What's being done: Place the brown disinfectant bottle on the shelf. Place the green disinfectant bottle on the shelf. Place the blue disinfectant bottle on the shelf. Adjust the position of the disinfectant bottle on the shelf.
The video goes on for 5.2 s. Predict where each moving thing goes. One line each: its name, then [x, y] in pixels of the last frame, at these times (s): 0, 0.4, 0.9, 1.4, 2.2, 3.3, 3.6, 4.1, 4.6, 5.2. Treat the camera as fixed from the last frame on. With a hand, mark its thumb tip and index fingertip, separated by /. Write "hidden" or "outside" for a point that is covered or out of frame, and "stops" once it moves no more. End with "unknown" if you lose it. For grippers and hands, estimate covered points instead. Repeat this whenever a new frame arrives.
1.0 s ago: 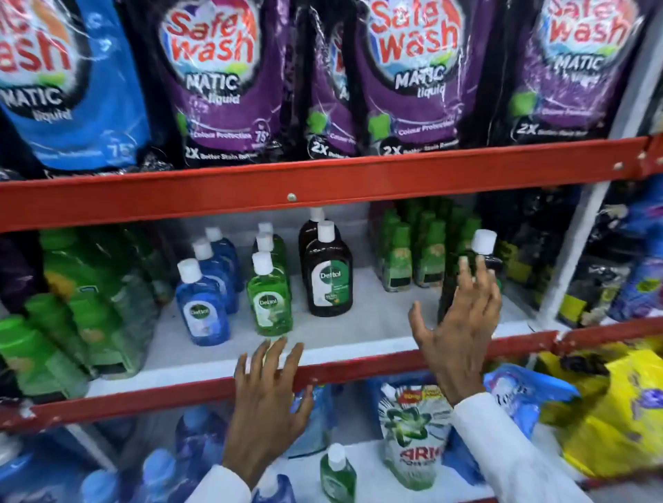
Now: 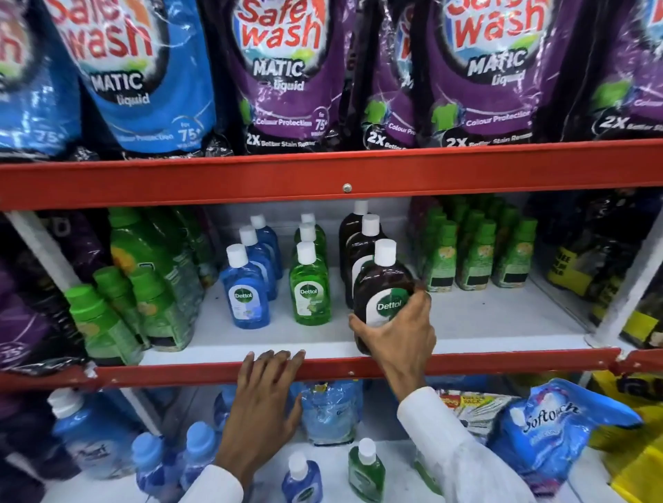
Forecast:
green Dettol bottle: [366, 472] [366, 472] [362, 472] [328, 375] [302, 315] [280, 313] stops
blue Dettol bottle: [301, 481] [301, 481] [301, 481] [301, 481] [301, 481] [286, 469] [228, 379] [224, 320] [236, 316] [239, 315]
left hand: [300, 401]/[299, 357] [299, 402]/[299, 351] [273, 406]/[278, 353] [252, 412]/[257, 353] [254, 413]/[254, 354] [208, 407]/[213, 356] [209, 405]/[213, 361] [206, 405]/[203, 358] [206, 348]/[203, 321] [230, 347]/[225, 330]
right hand: [351, 316]/[412, 289] [355, 327]/[425, 296] [352, 480]/[360, 457] [327, 387]/[341, 351] [297, 315]/[312, 282] [287, 481]/[286, 449] [229, 380]/[244, 348] [214, 309]/[231, 285] [244, 353]/[258, 326] [256, 340]/[262, 327]

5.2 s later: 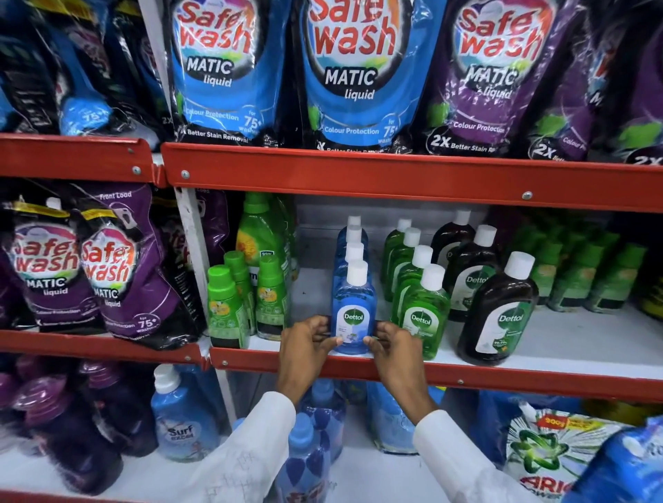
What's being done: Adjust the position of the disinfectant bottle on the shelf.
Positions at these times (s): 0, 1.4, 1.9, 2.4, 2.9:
left hand: [342, 341]/[336, 324] [410, 344]/[405, 328] [419, 349]/[425, 336] [481, 342]/[465, 327] [480, 342]/[466, 325]
right hand: [367, 338]/[370, 325] [443, 338]/[443, 321] [501, 352]/[507, 341] [513, 349]/[513, 330] [510, 348]/[510, 328]

